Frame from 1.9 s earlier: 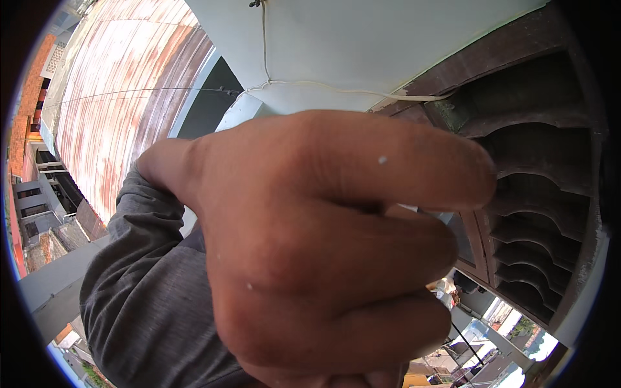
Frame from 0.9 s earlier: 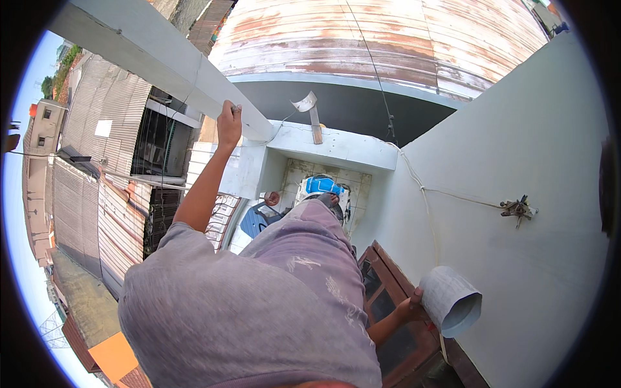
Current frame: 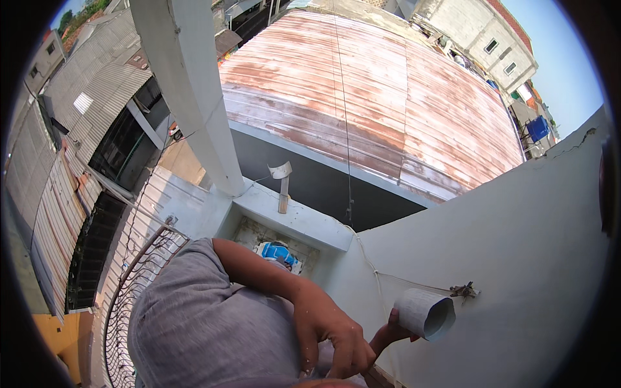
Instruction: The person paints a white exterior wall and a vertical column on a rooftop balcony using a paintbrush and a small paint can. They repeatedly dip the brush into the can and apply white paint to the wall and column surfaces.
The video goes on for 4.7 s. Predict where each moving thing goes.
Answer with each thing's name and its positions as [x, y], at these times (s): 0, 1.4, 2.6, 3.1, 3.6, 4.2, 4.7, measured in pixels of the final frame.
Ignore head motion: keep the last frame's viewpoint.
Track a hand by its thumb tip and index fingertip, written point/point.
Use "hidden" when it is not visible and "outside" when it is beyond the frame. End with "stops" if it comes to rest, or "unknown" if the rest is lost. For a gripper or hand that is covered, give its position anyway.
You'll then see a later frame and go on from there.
small grey-white paint can: [425, 314] [412, 324] [408, 310] [412, 300] [416, 296] [396, 291] [389, 287]
left hand: [309, 377]/[336, 379] [171, 153]/[158, 146] [229, 289]/[224, 289] [203, 257]/[202, 261] [214, 279]/[213, 283] [168, 149]/[168, 140] [183, 4]/[147, 1]
right hand: [393, 309]/[423, 320] [379, 322]/[412, 322] [371, 311]/[407, 309] [376, 304]/[411, 300] [378, 297]/[416, 295] [362, 291]/[401, 290] [361, 281]/[399, 283]

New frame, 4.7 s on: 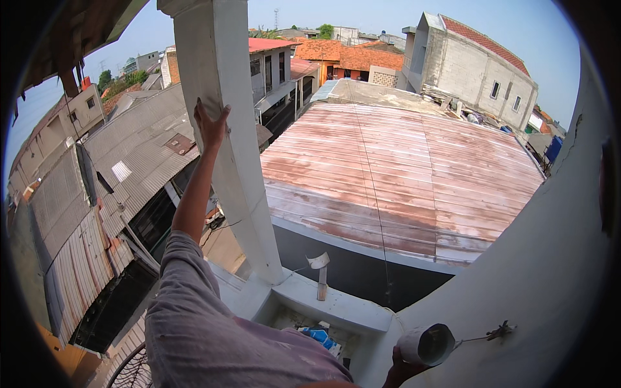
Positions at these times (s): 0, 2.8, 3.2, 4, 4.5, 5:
small grey-white paint can: [426, 345] [408, 297] [389, 279] [350, 243] [331, 231] [313, 219]
paintbrush with red-tipped wooden handle: hidden [434, 275] [416, 257] [373, 225] [351, 219] [330, 205]
right hand: [398, 344]/[436, 340] [369, 307]/[395, 290] [354, 291]/[372, 274] [325, 265]/[352, 238] [312, 251]/[338, 227] [304, 238]/[321, 214]

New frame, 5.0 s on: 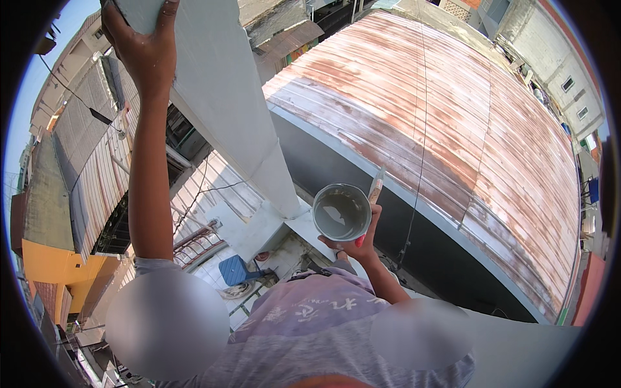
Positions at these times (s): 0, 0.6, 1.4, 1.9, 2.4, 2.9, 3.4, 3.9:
small grey-white paint can: [342, 213] [321, 173] [328, 173] [321, 197] [290, 212] [261, 245] [269, 257] [271, 252]
paintbrush with red-tipped wooden handle: [374, 197] [343, 144] [339, 152] [339, 173] [315, 186] [319, 212] [311, 207] [283, 238]
left hand: outside [151, 13]/[77, 31] outside [187, 139]/[151, 108] [316, 240]/[276, 206] [287, 253]/[257, 239] [292, 262]/[261, 249] [295, 256]/[254, 245]
right hand: [319, 242]/[357, 208] [320, 195]/[336, 161] [318, 207]/[324, 172] [314, 232]/[330, 186] [300, 234]/[308, 197] [308, 222]/[315, 218] [303, 210]/[303, 204] [289, 241]/[274, 234]

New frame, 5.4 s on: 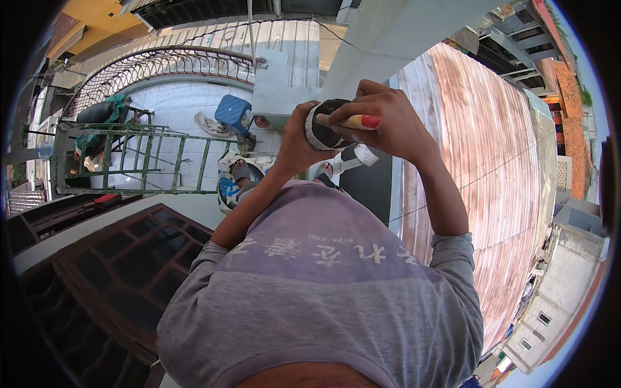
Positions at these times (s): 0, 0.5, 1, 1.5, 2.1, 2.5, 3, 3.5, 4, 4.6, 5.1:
small grey-white paint can: [329, 126] [329, 121] [330, 107] [324, 99] [317, 104] [329, 95] [335, 91] [348, 75] [339, 91] [321, 89] [316, 86]
paintbrush with red-tipped wooden handle: [345, 120] [359, 103] [377, 88] [378, 84] [367, 90] [381, 95] [393, 92] [428, 71] hidden hidden hidden
left hand: [340, 149]/[320, 107] [340, 146]/[320, 103] [342, 129]/[317, 89] [335, 118]/[307, 84] [333, 125]/[302, 90] [341, 120]/[319, 83] [350, 117]/[329, 77] [360, 106]/[339, 65] [350, 118]/[331, 81] [335, 116]/[313, 84] [329, 111]/[304, 81]
right hand: [346, 131]/[335, 121] [349, 113]/[346, 101] [385, 78]/[387, 78] [383, 94]/[386, 75] [376, 88]/[377, 85] [388, 89]/[387, 89] [401, 87]/[404, 86] [439, 65]/[439, 65] unknown

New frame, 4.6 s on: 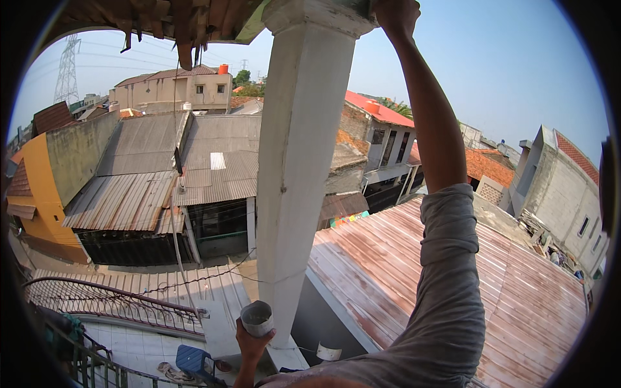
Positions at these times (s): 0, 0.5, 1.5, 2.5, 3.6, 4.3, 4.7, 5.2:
small grey-white paint can: [257, 318] [252, 318] [250, 320] [259, 320] [244, 321] stops
paintbrush with red-tipped wooden handle: [384, 7] [397, 15] [424, 42] [368, 23] [368, 39] [381, 44] [391, 53] [404, 52]
left hand: [274, 332]/[250, 317] [269, 330]/[243, 316] [267, 333]/[242, 320] [274, 333]/[250, 319] [262, 333]/[236, 320] [266, 337]/[241, 324] [265, 336]/[240, 323] [262, 337]/[236, 325]
right hand: outside [391, 10]/[396, 11] [413, 32]/[422, 35] [364, 30]/[360, 21] [364, 42]/[365, 32] [378, 44]/[376, 38] [382, 56]/[382, 50] [395, 52]/[395, 49]

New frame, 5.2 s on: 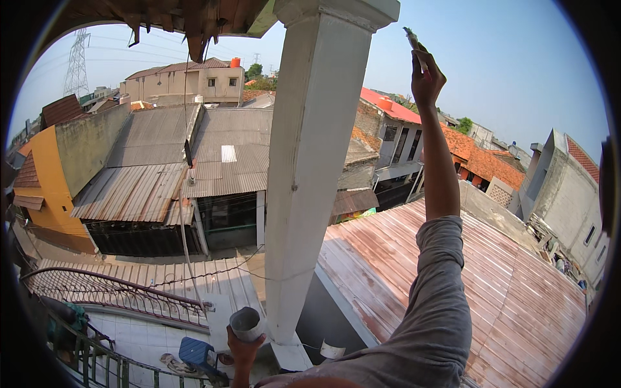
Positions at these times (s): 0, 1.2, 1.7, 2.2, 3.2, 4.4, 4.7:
small grey-white paint can: [247, 324] [238, 332] [231, 325] [234, 328] [236, 331] [227, 332] [237, 333]
paintbrush with red-tipped wooden handle: [418, 49] [387, 36] [349, 27] [362, 19] [376, 27] [426, 80] [382, 202]
left hand: [264, 337]/[238, 324] [257, 343]/[228, 331] [250, 336]/[221, 325] [253, 340]/[225, 328] [255, 342]/[227, 330] [246, 342]/[217, 329] [254, 344]/[226, 330]
right hand: [408, 49]/[409, 46] [384, 40]/[386, 33] [349, 30]/[345, 19] [359, 22]/[361, 17] [356, 20]/[362, 14] [418, 67]/[425, 65] [385, 193]/[387, 190]

